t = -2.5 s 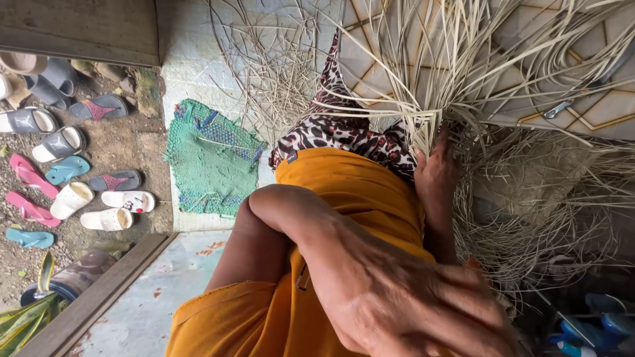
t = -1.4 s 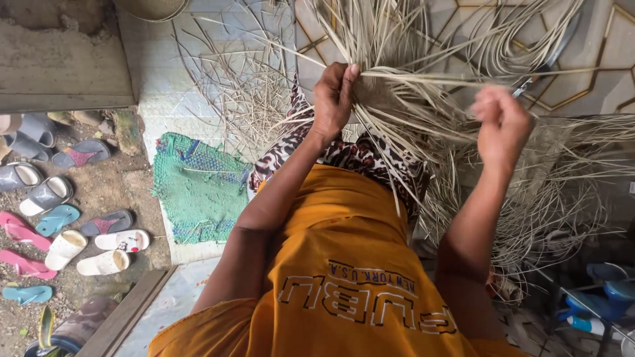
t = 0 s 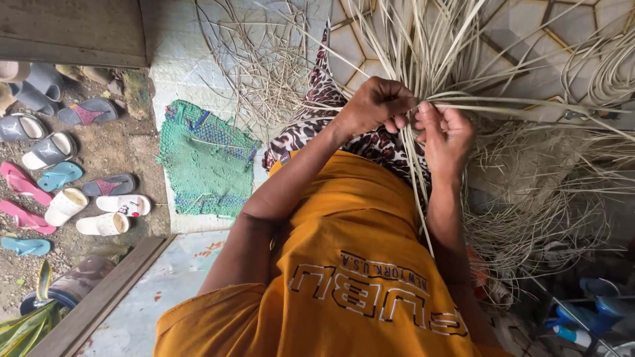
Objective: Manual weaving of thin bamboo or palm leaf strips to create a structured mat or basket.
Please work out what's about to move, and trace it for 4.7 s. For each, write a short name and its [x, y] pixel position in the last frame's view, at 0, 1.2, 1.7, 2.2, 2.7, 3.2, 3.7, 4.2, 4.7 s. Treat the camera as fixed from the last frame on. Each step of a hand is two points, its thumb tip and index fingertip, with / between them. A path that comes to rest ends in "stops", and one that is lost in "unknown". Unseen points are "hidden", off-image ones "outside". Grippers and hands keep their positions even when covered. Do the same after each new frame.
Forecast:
partly woven palm strip piece: [422, 101] [416, 120] [414, 120] [416, 123] stops
left hand: [408, 103]/[413, 107] [408, 126]/[413, 125] [407, 132]/[413, 136] [407, 130]/[416, 130] [408, 123]/[416, 124] [408, 121]/[413, 120] [410, 130]/[416, 125] [412, 132]/[416, 132] [417, 119]/[406, 129]
right hand: [425, 105]/[423, 108] [344, 150]/[341, 148] [412, 109]/[412, 101] [416, 106]/[423, 108] [415, 154]/[411, 155] [407, 140]/[418, 147] [399, 144]/[413, 149] stops

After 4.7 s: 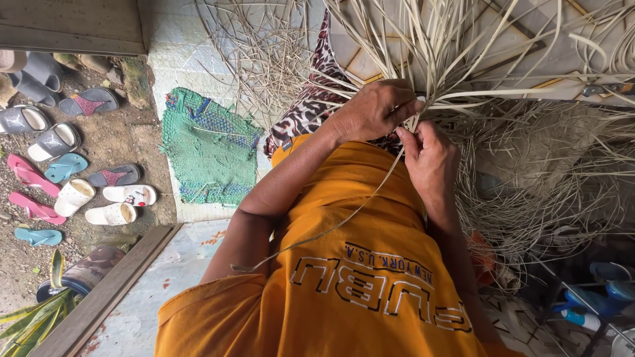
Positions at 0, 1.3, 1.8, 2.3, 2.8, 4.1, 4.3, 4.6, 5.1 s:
partly woven palm strip piece: [423, 111] [422, 112] [431, 112] [419, 105] [418, 111] [425, 105] [428, 115] [429, 123] [428, 125]
left hand: [420, 104]/[409, 115] [418, 117]/[412, 122] [420, 119]/[423, 125] [415, 130]/[414, 141] [414, 131]/[418, 139] [412, 125]/[423, 126] [410, 124]/[421, 125] [413, 128]/[423, 127] [416, 127]/[426, 126]
right hand: [400, 130]/[415, 136] [433, 115]/[432, 116] [362, 138]/[360, 136] [409, 108]/[419, 96] [413, 107]/[417, 103] [415, 124]/[420, 133] [418, 159]/[413, 160] [406, 145]/[433, 137] [406, 147]/[420, 153]

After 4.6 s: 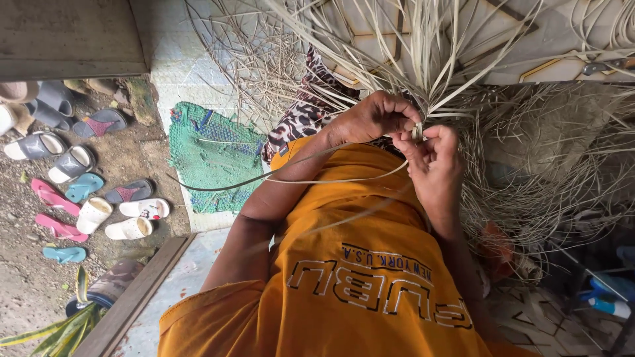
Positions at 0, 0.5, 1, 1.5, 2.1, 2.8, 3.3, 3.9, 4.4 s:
left hand: [407, 125]/[417, 124] [410, 124]/[420, 123] [406, 117]/[421, 121] [407, 123]/[412, 126] [409, 113]/[406, 120] [413, 115]/[410, 127] [407, 119]/[403, 130] [410, 125]/[408, 132] [408, 130]/[417, 128]
right hand: [400, 143]/[427, 134] [401, 145]/[416, 150] [404, 138]/[413, 140] [398, 136]/[411, 136] [448, 175]/[463, 147] [428, 114]/[424, 113] [435, 113]/[432, 114] [401, 125]/[405, 127] [342, 173]/[337, 170]

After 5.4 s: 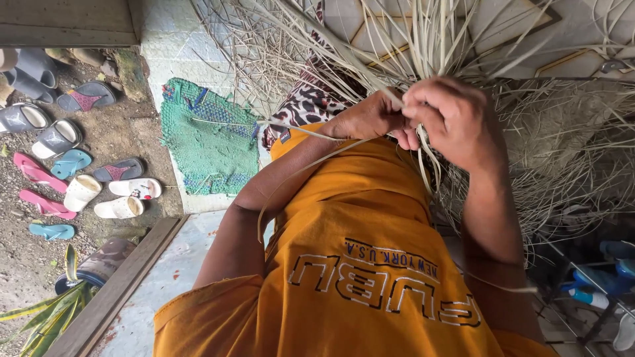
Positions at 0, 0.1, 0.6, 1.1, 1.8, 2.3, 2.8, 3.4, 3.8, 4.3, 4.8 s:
partly woven palm strip piece: [419, 114] [426, 108] [426, 117] [423, 115] [431, 110] [432, 105] [428, 107] [434, 111] [433, 115] [425, 110] [432, 119]
left hand: [412, 123]/[422, 133] [414, 135]/[427, 122] [409, 120]/[425, 117] [405, 113]/[416, 120] [419, 114]/[427, 108] [422, 107]/[430, 108] [428, 115]/[432, 118] [427, 110]/[425, 127] [427, 110]/[420, 133] [421, 128]/[421, 136] [415, 126]/[425, 119]
right hand: [411, 104]/[416, 106] [412, 132]/[411, 133] [420, 141]/[425, 141] [413, 137]/[419, 142] [445, 113]/[445, 108] [436, 105]/[439, 98] [432, 86]/[437, 85] [454, 109]/[445, 111] [445, 116]/[439, 118] [417, 121]/[419, 123] [371, 160]/[361, 157]

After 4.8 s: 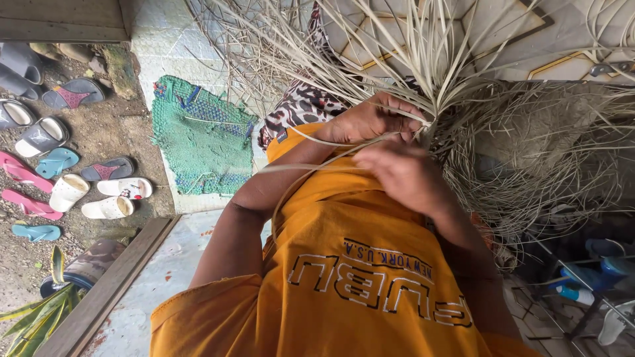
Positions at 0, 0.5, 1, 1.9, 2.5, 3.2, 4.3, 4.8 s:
partly woven palm strip piece: [431, 119] [423, 129] [426, 133] [422, 131] [423, 133] [422, 129] [444, 132] [441, 132]
left hand: [414, 126]/[423, 120] [401, 131]/[419, 140] [405, 135]/[419, 147] [405, 136]/[422, 142] [396, 142]/[413, 145] [408, 134]/[422, 140] [418, 143]/[434, 149] [418, 140]/[430, 145]
right hand: [370, 160]/[360, 157] [405, 110]/[405, 100] [404, 116]/[408, 109] [409, 125]/[415, 118] [419, 101]/[426, 103] [424, 132]/[419, 134] [455, 163]/[479, 147] [443, 173]/[492, 131]

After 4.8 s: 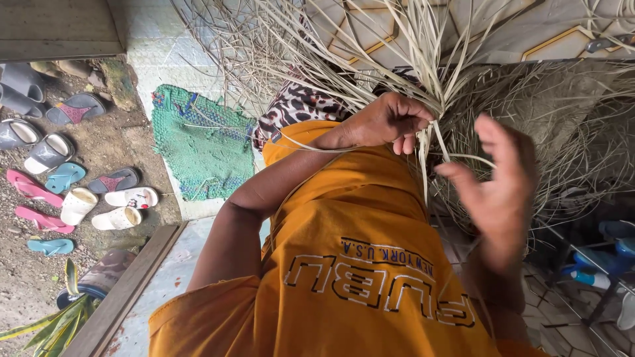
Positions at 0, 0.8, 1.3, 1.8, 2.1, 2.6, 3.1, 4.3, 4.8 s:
partly woven palm strip piece: [433, 121] [428, 119] [418, 128] [413, 124] [414, 124] [404, 122] [392, 118] [419, 94] [402, 97]
left hand: [411, 131]/[423, 135] [413, 119]/[426, 116] [395, 127]/[412, 122] [403, 118]/[412, 120] [413, 121]/[416, 125] [288, 70]/[292, 79] [60, 222]/[94, 199] [408, 99]/[392, 112] [394, 96]/[393, 107]
right hand: [435, 164]/[484, 118] [406, 150]/[451, 118] [407, 141]/[411, 148] [404, 140]/[407, 143] [399, 140]/[405, 143] [396, 138]/[404, 140] [386, 138]/[397, 133] [439, 170]/[443, 160] [408, 93]/[404, 85]

